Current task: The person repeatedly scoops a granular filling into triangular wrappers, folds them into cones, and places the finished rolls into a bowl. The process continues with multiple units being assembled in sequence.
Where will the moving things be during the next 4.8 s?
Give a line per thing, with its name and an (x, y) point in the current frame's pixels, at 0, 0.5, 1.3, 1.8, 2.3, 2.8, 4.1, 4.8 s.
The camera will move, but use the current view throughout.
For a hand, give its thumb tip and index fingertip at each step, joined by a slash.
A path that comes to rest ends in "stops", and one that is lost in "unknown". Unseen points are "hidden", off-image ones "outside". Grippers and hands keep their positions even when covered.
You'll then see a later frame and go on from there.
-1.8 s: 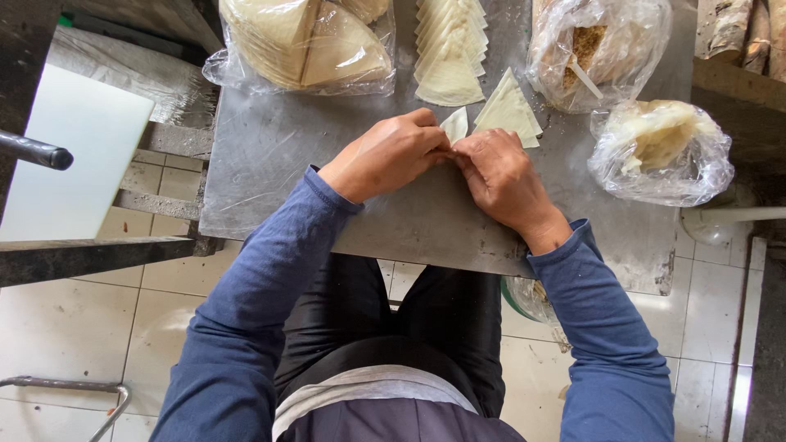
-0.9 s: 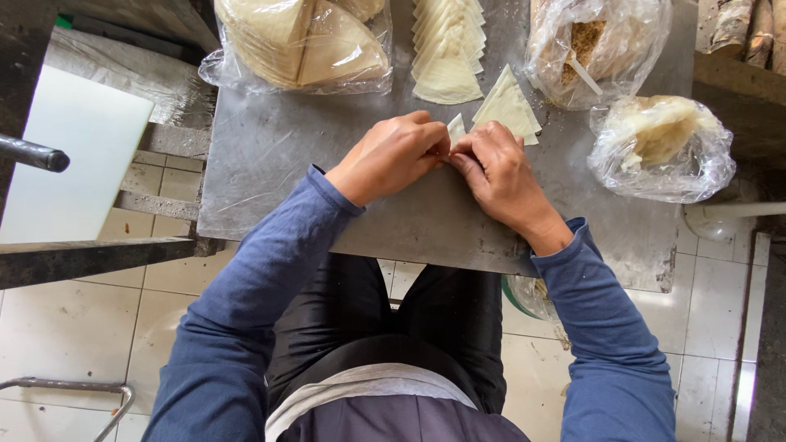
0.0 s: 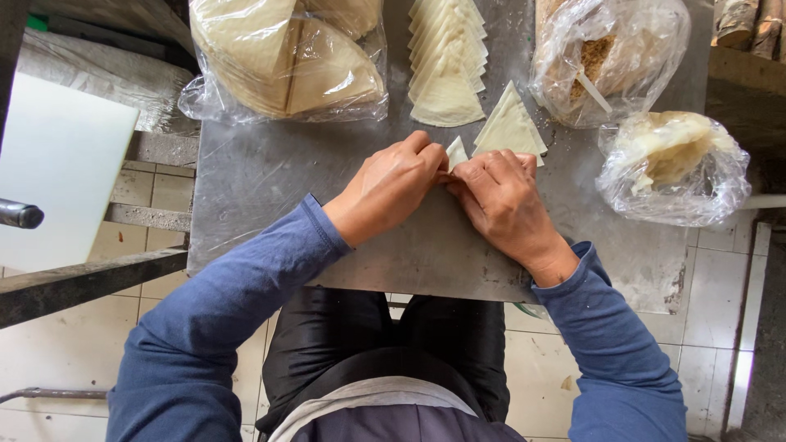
triangular pastry wrapper: (456, 156) (454, 157) (452, 169) (448, 164) (546, 188) (600, 306) hidden hidden
triangular pastry wrapper: (508, 129) (508, 129) (508, 129) (508, 129) (508, 129) (508, 129) (496, 129) (449, 147)
left hand: (431, 173)/(432, 166) (437, 169)/(434, 161) (426, 181)/(430, 174) (417, 171)/(429, 153) (428, 139)/(424, 128) (422, 138)/(414, 129) (424, 149)/(420, 141) (434, 152)/(431, 135)
right hand: (453, 186)/(455, 175) (450, 183)/(455, 169) (450, 182)/(456, 172) (441, 186)/(450, 132) (536, 201)/(552, 187) (603, 304)/(605, 300) (514, 141)/(516, 136) (456, 181)/(454, 168)

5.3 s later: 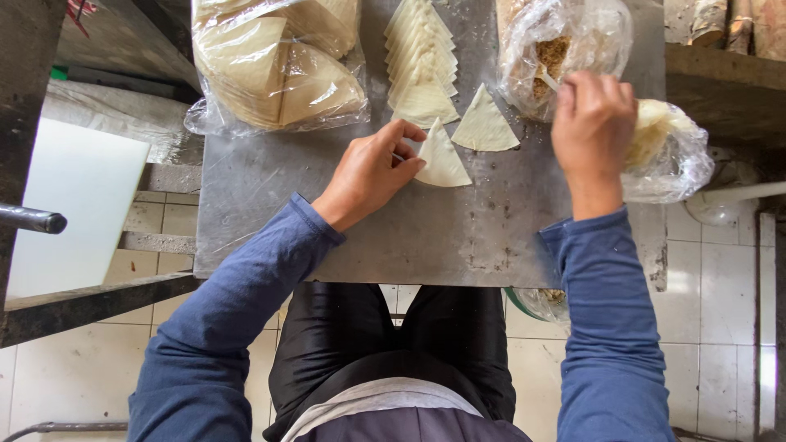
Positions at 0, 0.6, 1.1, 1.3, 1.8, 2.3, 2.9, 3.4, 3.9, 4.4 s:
small white plastic spoon: (549, 81) (549, 79) (550, 77) (543, 82) (572, 93) (449, 167) (449, 150) (541, 93) stops
left hand: (421, 164)/(418, 137) (415, 165)/(412, 140) (414, 163)/(409, 141) (412, 162)/(408, 142) (408, 165)/(401, 144) (403, 169)/(398, 148) (401, 169)/(398, 149) (405, 162)/(404, 147) (409, 176)/(410, 158) (412, 180)/(415, 162)
right hand: (566, 84)/(570, 85) (578, 68)/(579, 63) (563, 79)/(561, 75) (551, 81)/(549, 80) (584, 96)/(577, 92) (464, 166)/(462, 163) (484, 164)/(481, 161) (578, 93)/(578, 82) (455, 187)/(450, 173) (438, 176)/(434, 164)

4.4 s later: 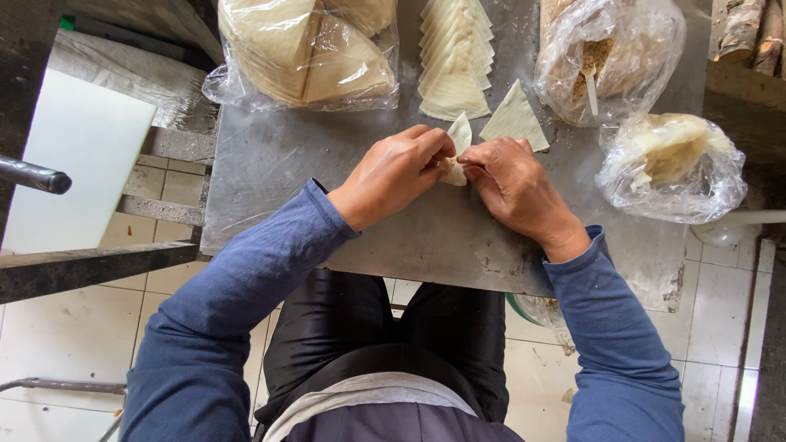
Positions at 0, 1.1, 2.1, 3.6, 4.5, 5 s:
triangular pastry wrapper: (457, 150) (461, 139) (464, 131) (465, 126) (454, 126) (456, 114)
left hand: (441, 171)/(446, 153) (445, 189)/(449, 162) (451, 150)/(449, 141) (441, 144)/(450, 130) (415, 125)/(424, 108) (420, 119)/(421, 112)
right hand: (469, 171)/(467, 158) (466, 168)/(466, 158) (462, 160)/(463, 149) (465, 141)/(469, 132) (446, 158)/(462, 101) (468, 119)/(469, 109)

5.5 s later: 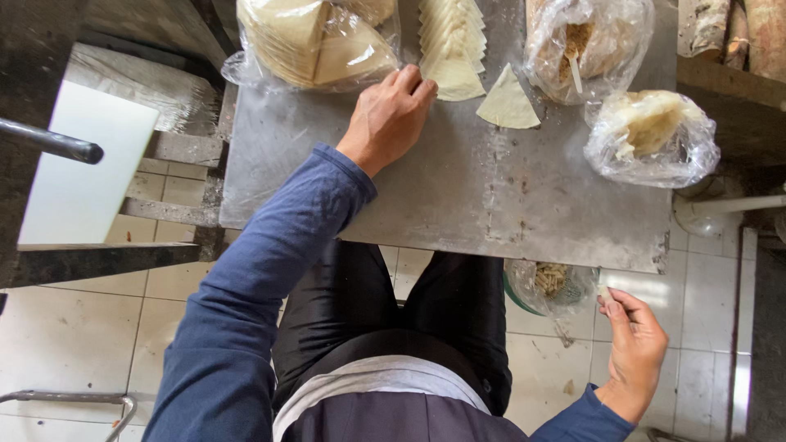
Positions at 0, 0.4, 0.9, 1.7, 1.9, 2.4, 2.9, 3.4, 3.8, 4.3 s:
triangular pastry wrapper: (507, 103) (507, 103) (507, 103) (464, 99) (462, 112) (470, 131) stops
small white plastic spoon: (575, 71) (575, 71) (575, 71) (575, 71) (575, 71) (582, 58) (577, 59) (570, 65) (598, 61) (519, 106)
left hand: (423, 101)/(426, 91) (426, 102)/(425, 96) (423, 110)/(432, 96) (441, 98)/(441, 89) (443, 105)/(439, 95) (451, 125)/(443, 112) (450, 128)/(442, 112) (448, 127)/(440, 112) (444, 128)/(439, 115) (441, 127)/(435, 113)
right hand: (611, 300)/(613, 287) (609, 267)/(619, 265) (565, 180)/(575, 162) (478, 110)/(475, 102) (456, 139)/(452, 126) (584, 73)/(592, 65) (576, 75)/(589, 67) (580, 65)/(580, 65) (604, 61)/(600, 57) (536, 119)/(529, 113)

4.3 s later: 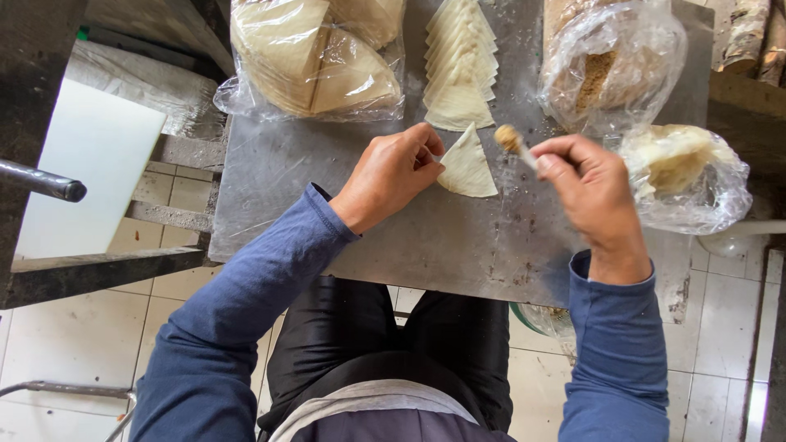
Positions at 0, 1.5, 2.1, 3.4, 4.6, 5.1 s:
triangular pastry wrapper: (467, 168) (464, 169) (465, 165) (467, 150) stops
small white plastic spoon: (523, 151) (585, 112) stops
left hand: (438, 167)/(433, 152) (440, 162)/(440, 151) (448, 177)/(451, 161) (458, 182)/(452, 173) (458, 172)/(451, 162) (449, 159)/(451, 152)
right hand: (542, 161)/(535, 153) (545, 156)/(546, 133) (485, 183)/(482, 175) (463, 188)/(468, 173) (461, 182)/(470, 168) (464, 175)/(467, 162)

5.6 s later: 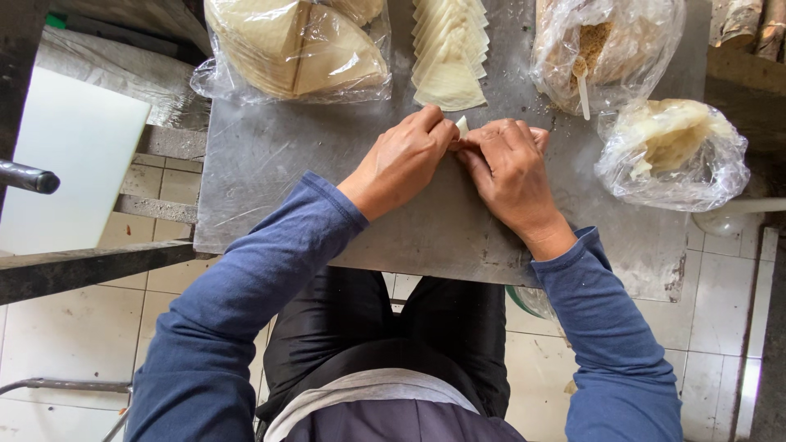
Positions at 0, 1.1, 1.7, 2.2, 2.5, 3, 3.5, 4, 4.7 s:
triangular pastry wrapper: (461, 131) (451, 132) (460, 115) (486, 111) (541, 342) (591, 293) hidden hidden hidden
triangular pastry wrapper: (448, 87) (448, 87) (448, 87) (448, 87) (448, 87) (448, 87) (448, 87) (439, 78) outside
left hand: (442, 144)/(445, 137) (431, 112)/(427, 102) (417, 99)/(409, 89) (421, 97)/(404, 92) (420, 95)/(406, 92) (422, 88)/(407, 83) (424, 89)/(409, 87) (427, 84)/(415, 53) (424, 78)/(418, 64)
right hand: (459, 154)/(464, 140) (438, 157)/(470, 98) (467, 140)/(470, 114) (485, 114)/(491, 109) (553, 355)/(548, 341) (581, 283)/(591, 281) (710, 306)/(713, 301) (436, 103)/(442, 88) outside

